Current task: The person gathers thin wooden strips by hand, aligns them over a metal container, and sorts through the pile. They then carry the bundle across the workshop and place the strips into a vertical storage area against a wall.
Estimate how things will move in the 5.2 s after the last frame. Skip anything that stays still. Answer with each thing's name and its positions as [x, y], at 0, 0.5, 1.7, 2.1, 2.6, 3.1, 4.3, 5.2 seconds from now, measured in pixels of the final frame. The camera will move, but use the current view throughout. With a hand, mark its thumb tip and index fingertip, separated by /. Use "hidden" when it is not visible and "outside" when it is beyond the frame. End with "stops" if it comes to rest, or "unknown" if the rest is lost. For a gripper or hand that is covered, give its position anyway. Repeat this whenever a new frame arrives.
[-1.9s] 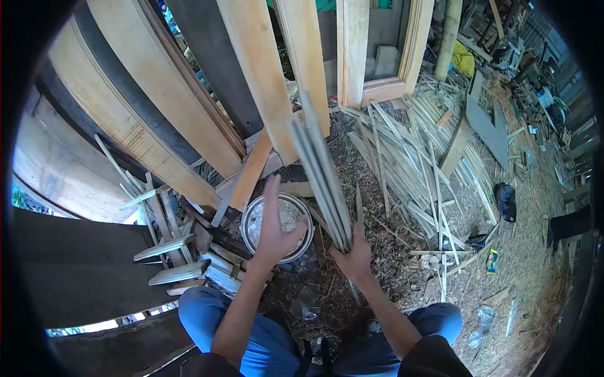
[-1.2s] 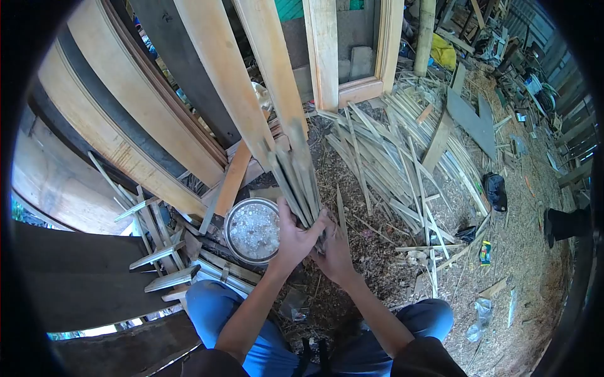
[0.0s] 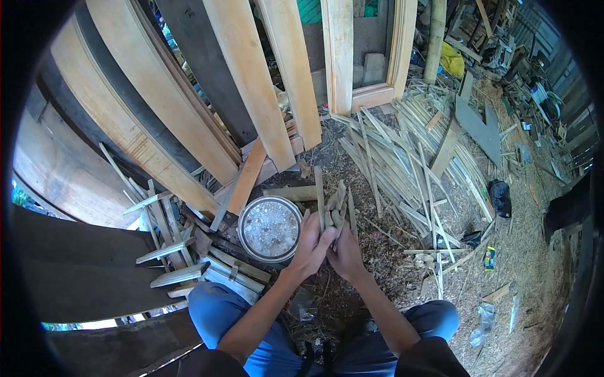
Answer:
bundle of thin wooden strips: [333, 215] [320, 223] [303, 233] [267, 231] [268, 231] [274, 228] stops
few slender wooden strips: hidden hidden hidden hidden hidden hidden [380, 196] [406, 211]
left hand: [335, 230]/[330, 207] [327, 222]/[324, 202] [264, 236]/[266, 223] [229, 243]/[225, 219] [252, 248]/[253, 212] [304, 243]/[308, 213] [386, 252]/[391, 242] [378, 237]/[388, 222]
right hand: [321, 244]/[336, 214] [312, 248]/[325, 223] [334, 239]/[331, 211] [291, 237]/[277, 211] [280, 249]/[269, 212] [319, 235]/[326, 210] [395, 234]/[402, 229] [423, 233]/[428, 234]

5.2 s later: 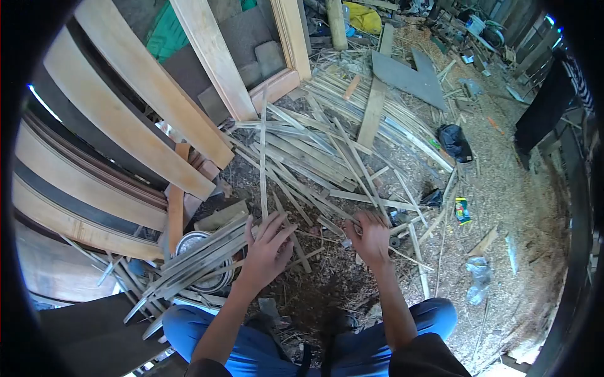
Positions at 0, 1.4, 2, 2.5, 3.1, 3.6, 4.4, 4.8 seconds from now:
bundle of thin wooden strips: [200, 259] [200, 259] [194, 270] [195, 273] [192, 277] [201, 271] [206, 267] [212, 266]
long thin wooden strip: [263, 162] [234, 206] [239, 224] [238, 237] [242, 234] [238, 235] [246, 239] [251, 241]
few slender wooden strips: [326, 203] [227, 245] [212, 263] hidden hidden hidden hidden hidden
left hand: [290, 246]/[294, 228] [183, 274]/[177, 266] [191, 269]/[189, 256] [190, 265]/[188, 257] [191, 268]/[187, 255] [181, 274]/[179, 263] [205, 281]/[196, 252] [213, 279]/[197, 247]
right hand: [349, 223]/[357, 222] [252, 238]/[258, 234] [228, 254]/[206, 232] [232, 248]/[211, 233] [231, 249]/[215, 235] [252, 243]/[235, 226] [224, 271]/[201, 242] [224, 272]/[201, 242]

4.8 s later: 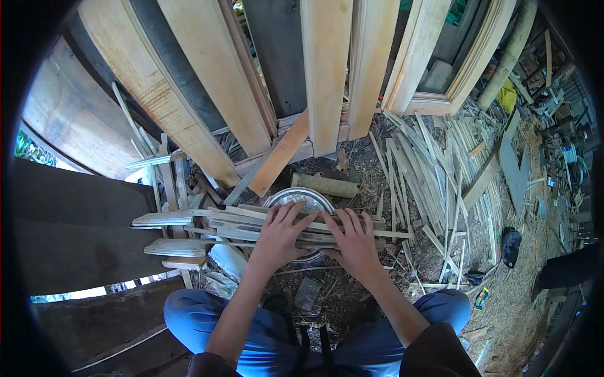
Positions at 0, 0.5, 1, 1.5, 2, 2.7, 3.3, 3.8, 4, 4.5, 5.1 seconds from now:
bundle of thin wooden strips: [293, 229] [295, 230] [296, 231] [301, 234] [291, 232] [291, 232] [291, 232] [291, 232] [291, 232] [280, 235] [271, 240]
long thin wooden strip: [351, 230] [354, 230] [353, 231] [370, 232] hidden hidden hidden hidden hidden hidden hidden
broad knotted wooden stick with thin strips: hidden hidden hidden hidden [440, 192] [437, 187] [464, 181] [398, 225] [306, 239] [260, 249] [274, 199]
left hand: [305, 252]/[315, 213] [306, 253]/[322, 209] [306, 258]/[324, 214] [372, 237]/[374, 205] [425, 230]/[425, 209] [435, 224]/[436, 206] [409, 224]/[411, 200] [352, 239]/[359, 189] [302, 241]/[304, 193] [290, 249]/[298, 218] [282, 221]/[243, 177]
right hand: [324, 251]/[325, 212] [333, 252]/[332, 233] [327, 259]/[333, 244] [414, 211]/[416, 201] [423, 226]/[432, 214] [409, 226]/[421, 213] [429, 227]/[438, 208] [400, 251]/[410, 227] [371, 250]/[374, 227] [343, 248]/[336, 225] [349, 226]/[354, 207]

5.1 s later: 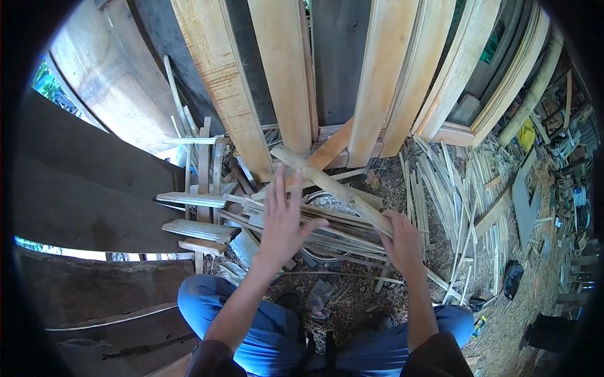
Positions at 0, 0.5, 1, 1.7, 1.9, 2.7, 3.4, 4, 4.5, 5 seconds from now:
bundle of thin wooden strips: [311, 231] [312, 227] [313, 226] [323, 229] [322, 229] [314, 228] [326, 231] stops
broad knotted wooden stick with thin strips: [335, 188] [344, 177] [353, 152] [355, 191] [346, 201] [339, 194] [350, 198] [339, 213] [334, 213] [332, 211]
left hand: [323, 216]/[298, 168] [281, 205]/[280, 187] [273, 202]/[280, 191] [281, 208]/[278, 196] [285, 204]/[276, 176] [343, 248]/[340, 198] [331, 253]/[333, 215] [328, 253]/[342, 208] [323, 253]/[340, 215] [320, 249]/[335, 212]
right hand: [378, 231]/[385, 215] [375, 226]/[381, 208] [388, 214]/[397, 197] [376, 236]/[383, 217] [372, 239]/[376, 220] [376, 236]/[377, 217] [375, 240]/[375, 222] [355, 260]/[365, 229] [359, 264]/[354, 223] [356, 258]/[352, 218]

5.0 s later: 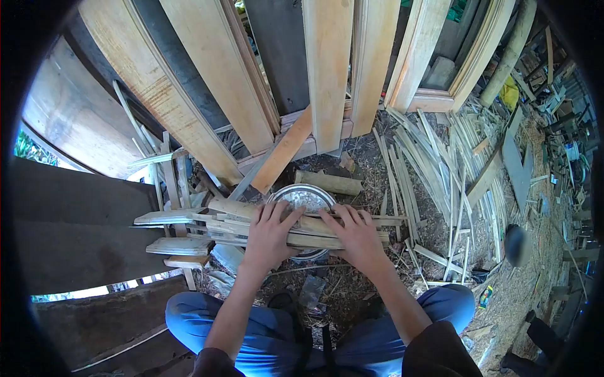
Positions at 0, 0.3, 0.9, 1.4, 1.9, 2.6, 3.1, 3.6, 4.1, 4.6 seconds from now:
bundle of thin wooden strips: [294, 231] [294, 231] [303, 228] [302, 227] [300, 225] [300, 227] [321, 226] [336, 228] [333, 227] [310, 231]
broad knotted wooden stick with thin strips: [283, 218] [281, 220] [297, 214] [292, 214] [293, 214] [293, 216] [317, 215] [335, 215] [326, 216] [301, 218]
small handful of pale wooden strips: hidden hidden [408, 181] [408, 181] [408, 181] [408, 181] [408, 181] [402, 181] [403, 167] [337, 202]
left hand: [296, 250]/[303, 209] [297, 253]/[304, 209] [334, 254]/[341, 211] [339, 254]/[342, 202] [338, 242]/[340, 215] [354, 246]/[348, 211] [378, 220]/[376, 199] [405, 215]/[403, 198] [382, 214]/[385, 193] [350, 233]/[360, 198]
right hand: [336, 253]/[323, 212] [333, 258]/[332, 212] [393, 211]/[401, 199] [363, 223]/[374, 206] [362, 220]/[371, 204] [364, 220]/[369, 203] [406, 209]/[410, 198] [405, 227]/[417, 206] [414, 216]/[423, 200] [377, 239]/[381, 220]

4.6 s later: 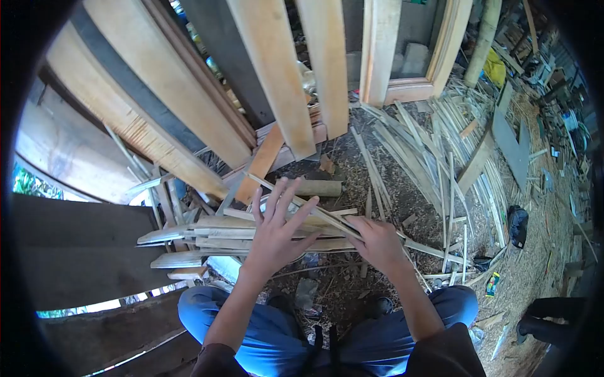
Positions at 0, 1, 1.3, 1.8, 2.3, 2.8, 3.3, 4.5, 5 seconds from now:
bundle of thin wooden strips: [274, 237] [252, 237] [259, 233] [268, 234] [271, 234] [272, 241] [269, 233] [265, 239] [272, 232]
broad knotted wooden stick with thin strips: [264, 225] [247, 224] [251, 223] [259, 222] [261, 220] [261, 231] [260, 225] [249, 235] [260, 228]
small handful of pale wooden strips: [307, 206] [258, 236] [262, 236] hidden hidden hidden hidden hidden hidden
left hand: [316, 236]/[317, 202] [282, 249]/[278, 230] [279, 248]/[277, 229] [284, 250]/[281, 229] [278, 257]/[279, 215] [276, 257]/[286, 221] [269, 250]/[276, 217] [263, 257]/[277, 225] [257, 246]/[264, 219]
right hand: [348, 239]/[348, 220] [302, 246]/[295, 234] [306, 244]/[296, 232] [303, 246]/[294, 232] [312, 256]/[294, 218] [321, 258]/[295, 223] [317, 245]/[290, 213] [316, 249]/[300, 220] [314, 242]/[300, 215]

